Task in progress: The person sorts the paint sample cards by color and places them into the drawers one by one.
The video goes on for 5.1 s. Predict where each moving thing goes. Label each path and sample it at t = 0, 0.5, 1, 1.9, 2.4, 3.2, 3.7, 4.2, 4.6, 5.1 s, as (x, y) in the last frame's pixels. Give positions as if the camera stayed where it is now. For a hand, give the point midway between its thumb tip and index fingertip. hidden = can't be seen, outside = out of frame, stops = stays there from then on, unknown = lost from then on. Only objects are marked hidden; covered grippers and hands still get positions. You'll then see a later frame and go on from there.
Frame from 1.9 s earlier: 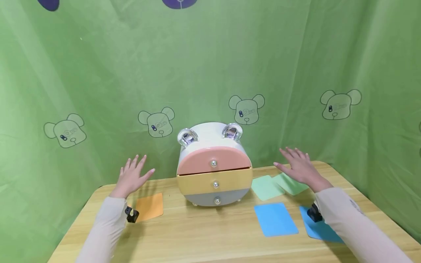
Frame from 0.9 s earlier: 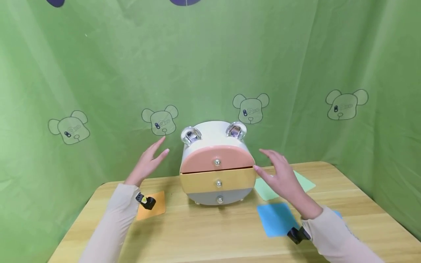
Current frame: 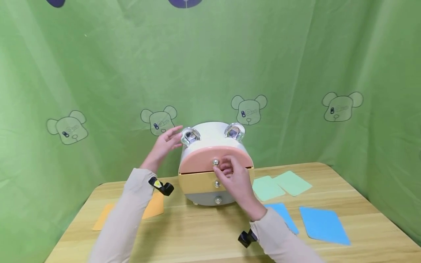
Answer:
pink drawer: (216, 160) (216, 160) (215, 160) (217, 171) (218, 180) (220, 187) stops
left hand: (194, 131) (197, 136) stops
right hand: (226, 165) (224, 164) (224, 163) (226, 178) (227, 195) (231, 206) (232, 209) (250, 220) (283, 218) (299, 210)

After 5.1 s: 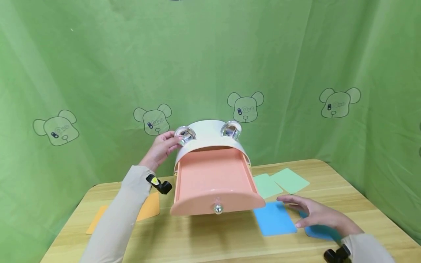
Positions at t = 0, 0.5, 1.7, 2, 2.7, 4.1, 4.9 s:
blue paint sample card: (275, 218) (275, 218) (274, 218) (276, 215) (285, 184) (225, 177) (225, 178)
right hand: (297, 209) (298, 209) (295, 211) (298, 207) (312, 180) (254, 166) (335, 203)

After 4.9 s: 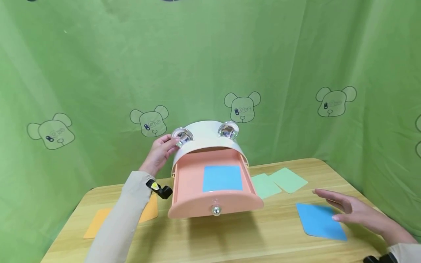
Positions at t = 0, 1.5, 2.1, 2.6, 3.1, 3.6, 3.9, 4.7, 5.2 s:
right hand: (333, 201) (343, 217) (343, 218) (341, 216) (339, 216) (338, 215) stops

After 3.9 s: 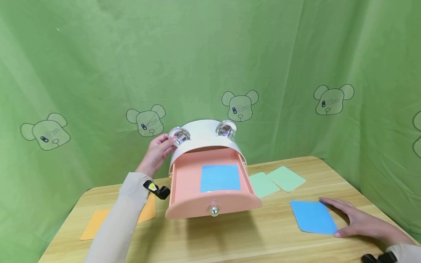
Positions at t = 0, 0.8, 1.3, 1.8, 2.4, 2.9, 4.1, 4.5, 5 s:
blue paint sample card: (314, 218) (312, 218) (311, 218) (310, 218) (309, 217) (308, 216) (306, 215) stops
right hand: (336, 213) (334, 212) (333, 212) (332, 213) (331, 213) (330, 211) (328, 211) stops

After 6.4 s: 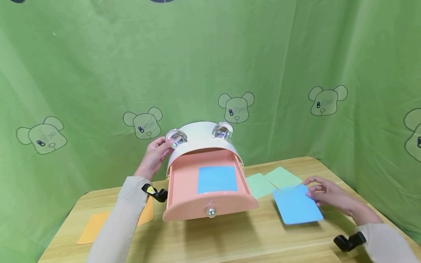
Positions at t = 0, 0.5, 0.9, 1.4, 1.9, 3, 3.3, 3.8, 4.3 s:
pink drawer: (209, 192) (209, 192) (209, 192) (209, 192) (209, 192) (205, 164) stops
blue paint sample card: (297, 205) (258, 155) (209, 175) (205, 181) (205, 181) hidden hidden hidden hidden
right hand: (314, 188) (277, 142) (241, 152) (245, 188) (225, 218) (214, 168) (214, 166) (218, 185) (215, 186)

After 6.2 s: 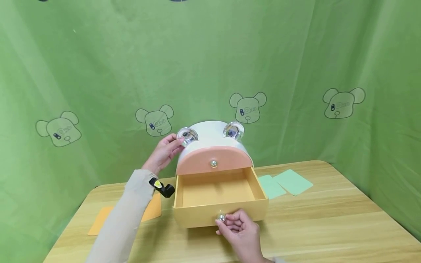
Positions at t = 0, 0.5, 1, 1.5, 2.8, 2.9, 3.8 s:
right hand: (231, 220) (232, 226) (240, 225) (293, 197) (309, 185) (309, 184) (314, 186)

